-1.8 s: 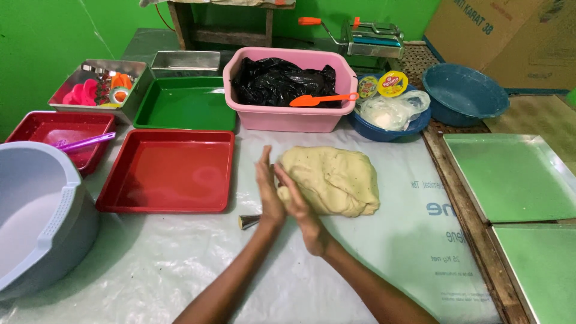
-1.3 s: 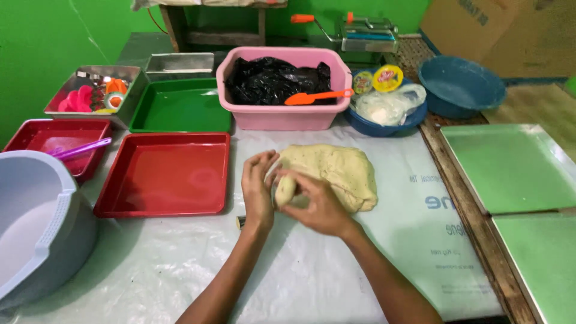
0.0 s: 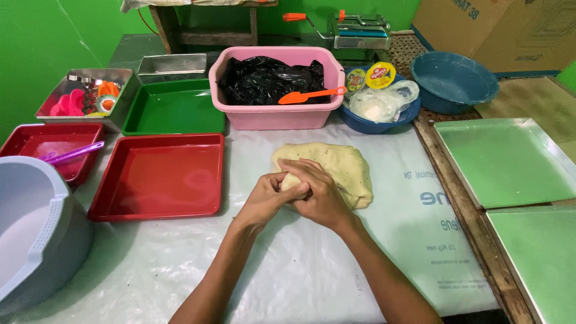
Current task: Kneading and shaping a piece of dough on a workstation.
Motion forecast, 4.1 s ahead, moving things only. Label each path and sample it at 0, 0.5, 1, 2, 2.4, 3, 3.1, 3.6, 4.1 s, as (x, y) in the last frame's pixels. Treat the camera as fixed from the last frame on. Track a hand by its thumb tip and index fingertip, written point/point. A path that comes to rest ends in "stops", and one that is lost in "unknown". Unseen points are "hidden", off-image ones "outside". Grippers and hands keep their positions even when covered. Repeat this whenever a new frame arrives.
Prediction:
small piece of dough: (292, 184) (295, 185) (289, 183) (277, 177) (284, 185) (283, 187) (284, 186) (289, 187) (293, 180)
left hand: (307, 189)/(305, 188) (304, 184)/(304, 190) (311, 189)/(305, 190) (307, 181)/(296, 182) (308, 196)/(303, 187) (302, 197)/(298, 189) (302, 197)/(299, 189) (308, 200)/(305, 190) (294, 183)/(299, 170)
right hand: (290, 189)/(279, 163) (288, 192)/(285, 158) (292, 202)/(280, 168) (283, 195)/(281, 159) (278, 195)/(278, 173) (277, 197)/(270, 175) (279, 194)/(272, 175) (283, 193)/(275, 176) (283, 194)/(281, 169)

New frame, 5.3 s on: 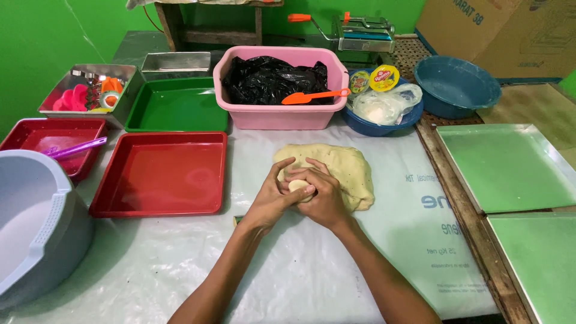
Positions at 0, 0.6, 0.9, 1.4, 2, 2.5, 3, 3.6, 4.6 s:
small piece of dough: (301, 190) (301, 189) (297, 189) (288, 184) (287, 186) (283, 184) stops
left hand: (309, 191)/(292, 160) (308, 191)/(289, 157) (298, 179)/(292, 159) (312, 197)/(300, 160) (303, 200)/(287, 154) (304, 196)/(283, 155) stops
right hand: (287, 186)/(291, 183) (283, 195)/(287, 180) (286, 196)/(279, 172) (287, 189)/(287, 176) (288, 194)/(276, 173) (284, 197)/(273, 176) stops

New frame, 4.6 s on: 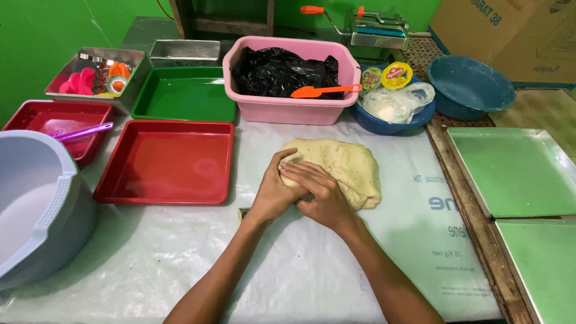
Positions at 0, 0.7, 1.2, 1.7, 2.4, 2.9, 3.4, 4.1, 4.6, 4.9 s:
small piece of dough: (290, 179) (290, 178) (301, 176) (305, 186) (316, 183) (313, 182) (310, 188) (303, 174) (299, 173) (299, 180)
left hand: (313, 190)/(295, 151) (284, 161)/(286, 141) (305, 176)/(285, 142) (313, 183)/(296, 148) (312, 175)/(299, 152) (321, 192)/(299, 146) (315, 178)/(306, 152) (303, 162)/(299, 149) (315, 188)/(304, 148) (313, 192)/(300, 144)
right hand: (288, 189)/(280, 170) (283, 192)/(288, 162) (291, 193)/(290, 161) (287, 193)/(286, 173) (295, 180)/(299, 175) (292, 188)/(297, 176) (288, 195)/(291, 182) (289, 192)/(294, 162) (302, 178)/(295, 164) (298, 181)/(288, 166)

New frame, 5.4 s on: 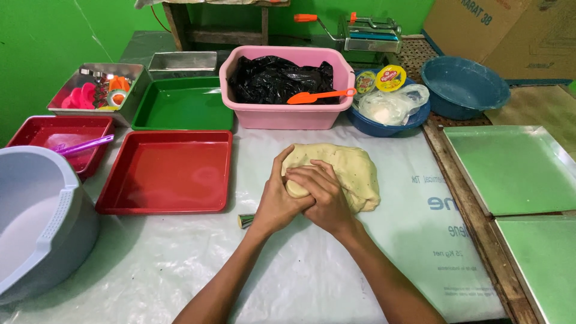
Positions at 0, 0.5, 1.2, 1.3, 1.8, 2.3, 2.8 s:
left hand: (317, 199)/(292, 145) (312, 194)/(289, 148) (292, 171)/(284, 141) (292, 171)/(281, 144) (315, 195)/(294, 147) (317, 198)/(290, 149) (308, 181)/(285, 151)
right hand: (291, 187)/(285, 174) (289, 196)/(284, 165) (284, 209)/(281, 176) (284, 205)/(281, 176) (291, 196)/(291, 178) (284, 195)/(289, 184) (289, 200)/(285, 172)

